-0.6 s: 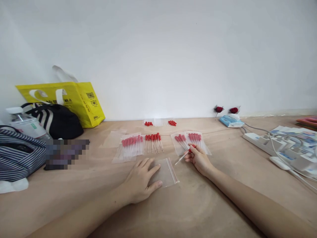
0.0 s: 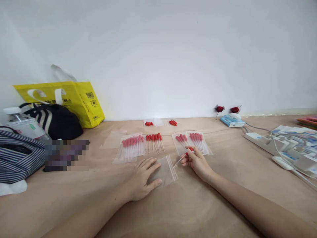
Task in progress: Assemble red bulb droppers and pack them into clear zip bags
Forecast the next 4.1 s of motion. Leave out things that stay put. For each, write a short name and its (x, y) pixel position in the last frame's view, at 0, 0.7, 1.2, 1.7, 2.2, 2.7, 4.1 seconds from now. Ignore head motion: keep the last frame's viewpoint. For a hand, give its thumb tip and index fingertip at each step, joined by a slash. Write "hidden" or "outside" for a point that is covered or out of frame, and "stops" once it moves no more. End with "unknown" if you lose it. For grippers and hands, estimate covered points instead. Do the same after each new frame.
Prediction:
red bulb dropper: (183, 157) (183, 157) (173, 167) (172, 166) (165, 170) (166, 172) (165, 174)
left hand: (160, 181)/(161, 165) (160, 180)/(167, 170) (161, 178)/(162, 168) (160, 178)/(167, 166) (161, 178)/(168, 167) (156, 185)/(161, 169) (152, 182)/(159, 171)
right hand: (187, 148)/(186, 149) (187, 148)/(188, 148) (177, 168)/(176, 163) (176, 165)/(178, 165) (174, 169)/(172, 171) (175, 172)/(179, 171) (161, 138)/(162, 133)

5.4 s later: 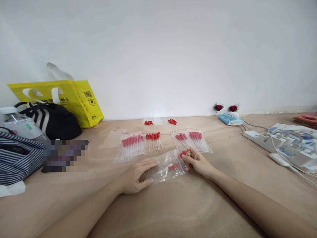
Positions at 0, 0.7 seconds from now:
red bulb dropper: (177, 158) (167, 168)

